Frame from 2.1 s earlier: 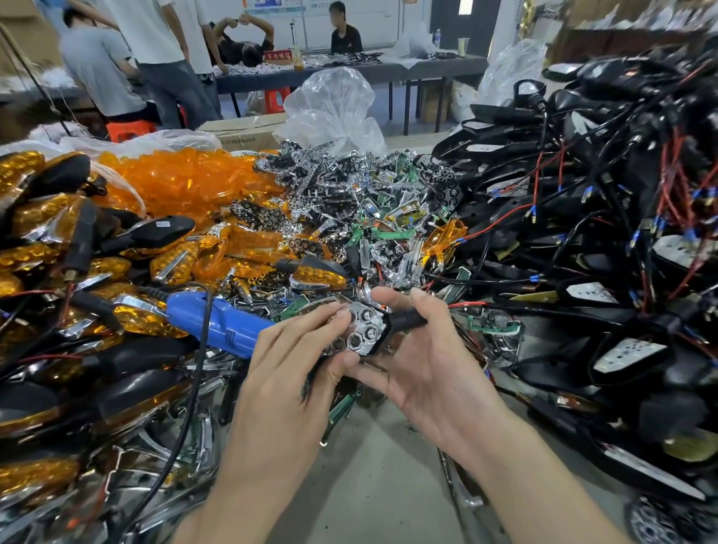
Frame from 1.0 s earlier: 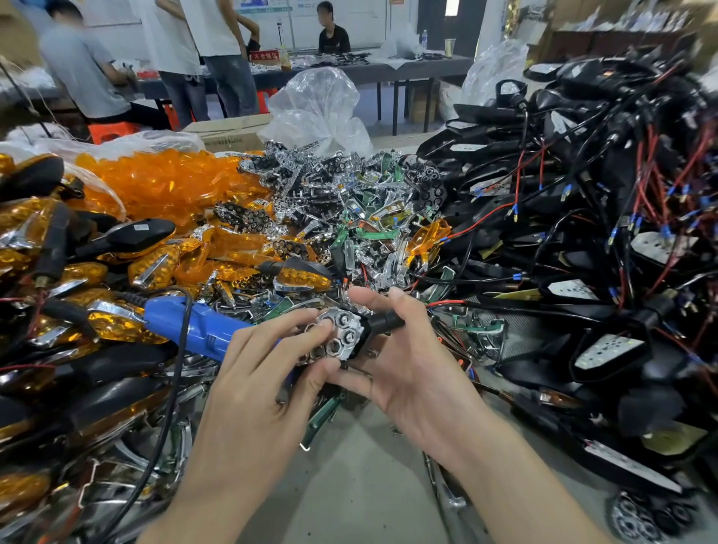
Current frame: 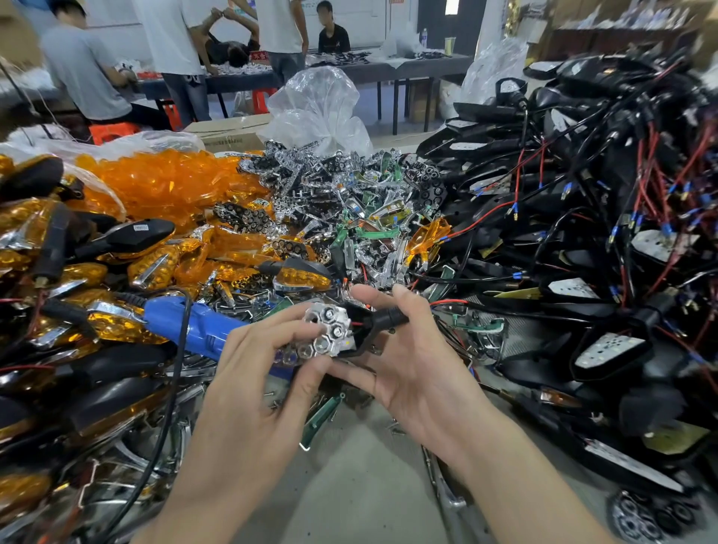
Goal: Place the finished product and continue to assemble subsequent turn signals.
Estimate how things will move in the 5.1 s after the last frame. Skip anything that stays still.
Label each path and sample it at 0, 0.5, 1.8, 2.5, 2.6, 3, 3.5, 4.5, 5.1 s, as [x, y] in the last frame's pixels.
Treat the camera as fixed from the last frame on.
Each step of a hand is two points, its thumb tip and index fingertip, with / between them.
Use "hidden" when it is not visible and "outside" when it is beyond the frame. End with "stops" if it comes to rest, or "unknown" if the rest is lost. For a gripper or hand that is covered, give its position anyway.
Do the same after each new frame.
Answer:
black turn signal housing with cable: [363, 329] [359, 331] [363, 336] [354, 330] [352, 329] [348, 324] [339, 329] [314, 321] [317, 323]
chrome multi-hole reflector: [320, 334] [332, 336] [342, 340] [331, 334] [331, 332] [329, 328] [321, 332] [292, 325] [295, 326]
left hand: [325, 364]/[323, 323] [330, 363]/[329, 307] [333, 360]/[337, 317] [296, 336]/[305, 302] [298, 330]/[311, 309] [293, 341]/[306, 308] [326, 345]/[321, 304] [298, 332]/[285, 294] [299, 341]/[293, 299]
right hand: [387, 283]/[345, 293] [384, 286]/[343, 297] [385, 292]/[339, 303] [352, 317]/[337, 295] [353, 316]/[340, 292] [358, 311]/[343, 285] [352, 309]/[336, 295] [403, 291]/[381, 297] [395, 296]/[373, 308]

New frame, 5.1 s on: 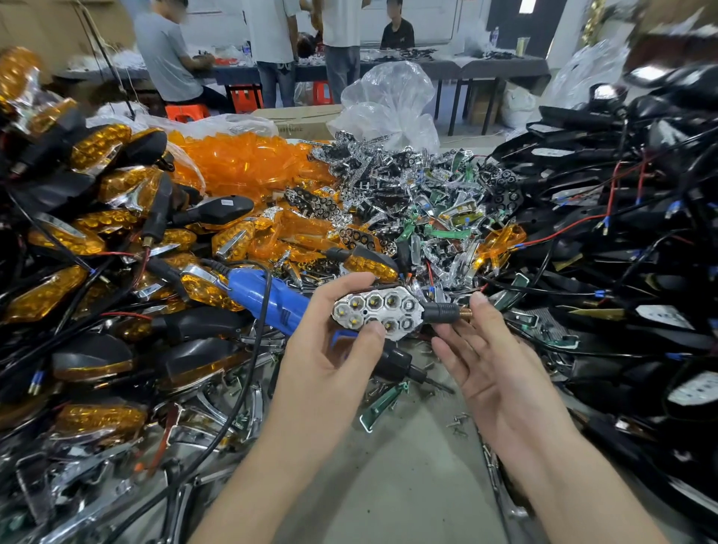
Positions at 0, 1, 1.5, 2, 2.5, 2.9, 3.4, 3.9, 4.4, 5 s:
black turn signal housing with cable: [395, 312] [366, 302] [363, 302] [364, 301] [361, 300] [393, 326] [395, 336] [397, 336] [394, 337] [403, 329]
chrome multi-hole reflector: [378, 312] [348, 297] [344, 297] [348, 296] [344, 297] [389, 319] [387, 318] [389, 320] [385, 320] [399, 314]
left hand: [378, 326]/[382, 284] [350, 303]/[346, 281] [340, 301]/[338, 264] [341, 301]/[341, 261] [342, 299]/[337, 283] [386, 317]/[405, 300] [382, 317]/[405, 324] [380, 315]/[398, 336] [384, 310]/[392, 336] [416, 342]/[407, 292]
right hand: [475, 296]/[448, 305] [430, 332]/[427, 313] [440, 331]/[437, 322] [457, 331]/[444, 330] [455, 320]/[440, 310] [408, 330]/[399, 310] [399, 345]/[396, 317] [398, 337]/[390, 315] [394, 342]/[386, 320] [408, 334]/[393, 324]

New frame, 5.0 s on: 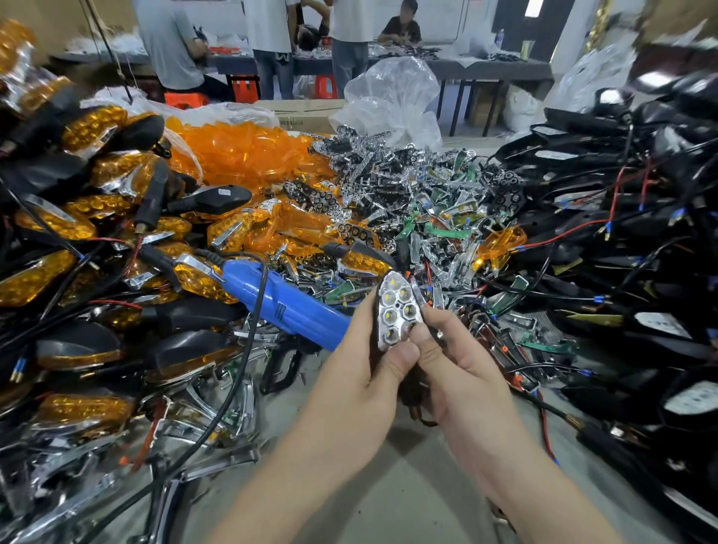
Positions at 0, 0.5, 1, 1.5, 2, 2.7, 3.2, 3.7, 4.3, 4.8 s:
black turn signal housing with cable: [403, 328] [436, 297] outside [566, 314] [542, 314] [540, 309] [540, 305] [539, 301] [517, 302] [483, 308]
chrome multi-hole reflector: [398, 312] [438, 279] outside [576, 301] [551, 304] [549, 298] [549, 295] [546, 293] [525, 291] [486, 295]
second chrome multi-hole reflector: hidden hidden hidden hidden hidden hidden hidden [510, 184] [474, 249] [424, 280]
left hand: [415, 341]/[408, 291] [429, 308]/[434, 242] [378, 197]/[396, 157] [352, 334]/[374, 331] [429, 282]/[428, 277] [477, 210]/[469, 194] [513, 182]/[492, 223] [508, 201]/[499, 179] [465, 253]/[461, 244] [410, 287]/[414, 275]
right hand: [408, 333]/[393, 322] [428, 284]/[409, 261] unknown

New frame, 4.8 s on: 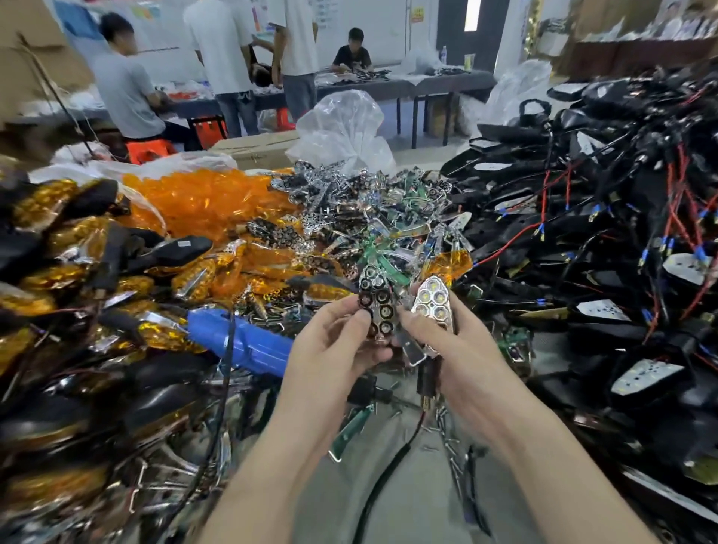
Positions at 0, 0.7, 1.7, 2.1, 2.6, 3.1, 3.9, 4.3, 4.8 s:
black turn signal housing with cable: [431, 323] [423, 336] [426, 329] [426, 334] [447, 315] [451, 316] [470, 318] [478, 317] [445, 329]
chrome multi-hole reflector: [432, 311] [423, 326] [427, 319] [426, 321] [450, 305] [454, 307] [473, 309] [482, 308] [447, 318]
second chrome multi-hole reflector: [377, 304] [383, 324] [394, 316] [399, 331] [395, 333] [389, 325] [408, 353] stops
amber lens cover: [447, 267] [447, 267] [447, 267] [447, 267] [447, 267] [447, 267] [447, 267] [448, 268] [394, 316]
left hand: [363, 313]/[365, 301] [377, 342]/[388, 319] [379, 322]/[380, 330] [407, 357]/[402, 309] [425, 357]/[415, 321] [416, 347]/[404, 311] [396, 295]/[390, 273] [432, 279]/[431, 269] [404, 335]/[386, 284]
right hand: [395, 315]/[399, 291] [391, 339]/[388, 315] [408, 308]/[400, 297] [405, 312]/[395, 296] [444, 285]/[434, 270] [452, 285]/[435, 271] [472, 276]/[455, 277] [483, 276]/[468, 280] [412, 308]/[417, 296]

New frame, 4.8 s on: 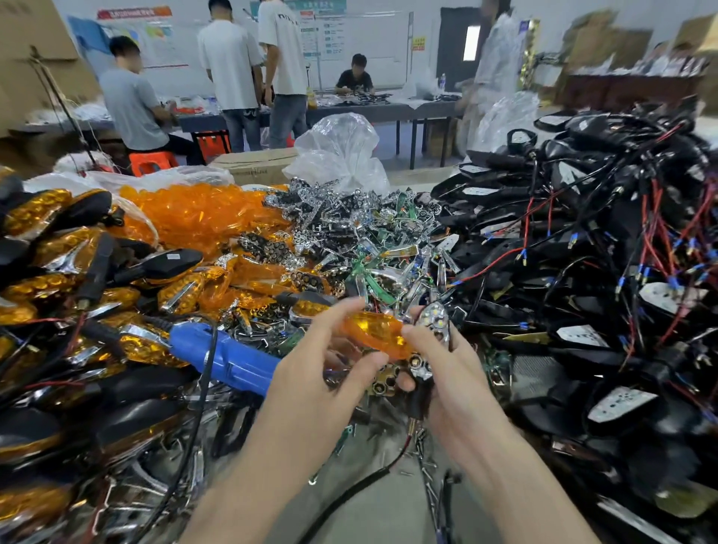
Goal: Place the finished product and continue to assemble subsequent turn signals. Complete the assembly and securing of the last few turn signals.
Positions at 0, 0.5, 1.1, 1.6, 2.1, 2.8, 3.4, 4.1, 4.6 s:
black turn signal housing with cable: [427, 350] [416, 346] [414, 342] [411, 342] [396, 349] [397, 359] [401, 372] [425, 380] [477, 371]
chrome multi-hole reflector: [430, 339] [418, 339] [414, 335] [402, 339] hidden hidden hidden hidden hidden
amber lens cover: [374, 335] [344, 345] [360, 363] [369, 357] [379, 349] [391, 354] [398, 361] [425, 363] [481, 354]
left hand: [383, 355]/[368, 303] [369, 363]/[357, 319] [387, 383]/[377, 338] [400, 377]/[397, 332] [405, 382]/[396, 332] [384, 367]/[400, 335] [406, 376]/[422, 371] [390, 372]/[402, 408] [363, 392]/[373, 398]
right hand: [396, 327]/[401, 315] [396, 312]/[400, 298] [404, 323]/[396, 316] [397, 322]/[381, 317] [394, 330]/[368, 324] [385, 334]/[367, 328] [397, 326]/[379, 334] [423, 305]/[419, 330] [476, 299]/[477, 316]

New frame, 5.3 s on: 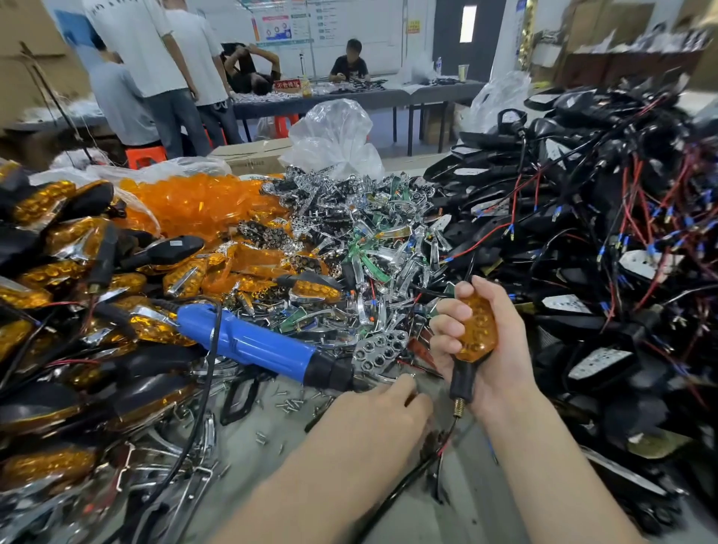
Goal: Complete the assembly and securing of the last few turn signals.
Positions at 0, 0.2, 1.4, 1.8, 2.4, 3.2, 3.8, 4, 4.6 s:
black turn signal housing with cable: [470, 343] [467, 343] [461, 341] [473, 347] [443, 352] [397, 367] [393, 367] [392, 365] [386, 365]
amber lens cover: [473, 328] [470, 328] [465, 326] [477, 331] [445, 337] [395, 351] [390, 353] stops
chrome trim strip: hidden hidden hidden hidden [349, 340] [367, 338] [371, 338] stops
left hand: [418, 442]/[419, 428] [411, 395]/[409, 395] [391, 423]/[391, 420] [428, 462]/[453, 458] [350, 345]/[321, 300] [364, 339]/[370, 349] [367, 342]/[377, 312] [377, 347]/[381, 317] [370, 346]/[378, 331]
right hand: [467, 278]/[465, 292] [459, 276]/[457, 291] [459, 278]/[457, 292] [468, 278]/[463, 290] [431, 282]/[425, 297] [388, 296]/[377, 318] [388, 294]/[376, 321] [390, 294]/[379, 316] [385, 294]/[372, 312]

